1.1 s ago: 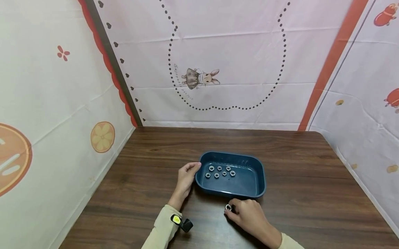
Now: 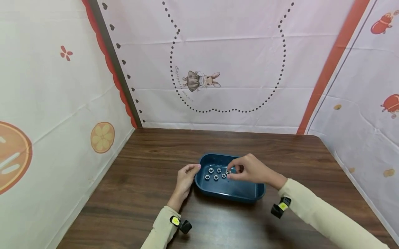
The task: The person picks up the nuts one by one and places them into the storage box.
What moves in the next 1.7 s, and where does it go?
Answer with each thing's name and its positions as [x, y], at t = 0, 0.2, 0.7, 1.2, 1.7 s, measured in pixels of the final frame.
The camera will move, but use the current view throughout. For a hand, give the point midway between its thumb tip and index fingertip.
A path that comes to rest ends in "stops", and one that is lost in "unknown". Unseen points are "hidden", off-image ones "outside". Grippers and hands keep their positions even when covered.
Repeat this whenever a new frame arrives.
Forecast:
silver hex nut: [229, 172] [224, 169] [223, 175] [223, 180] [224, 181]
right hand: [225, 175] [221, 171] [219, 177] [220, 183] [225, 168]

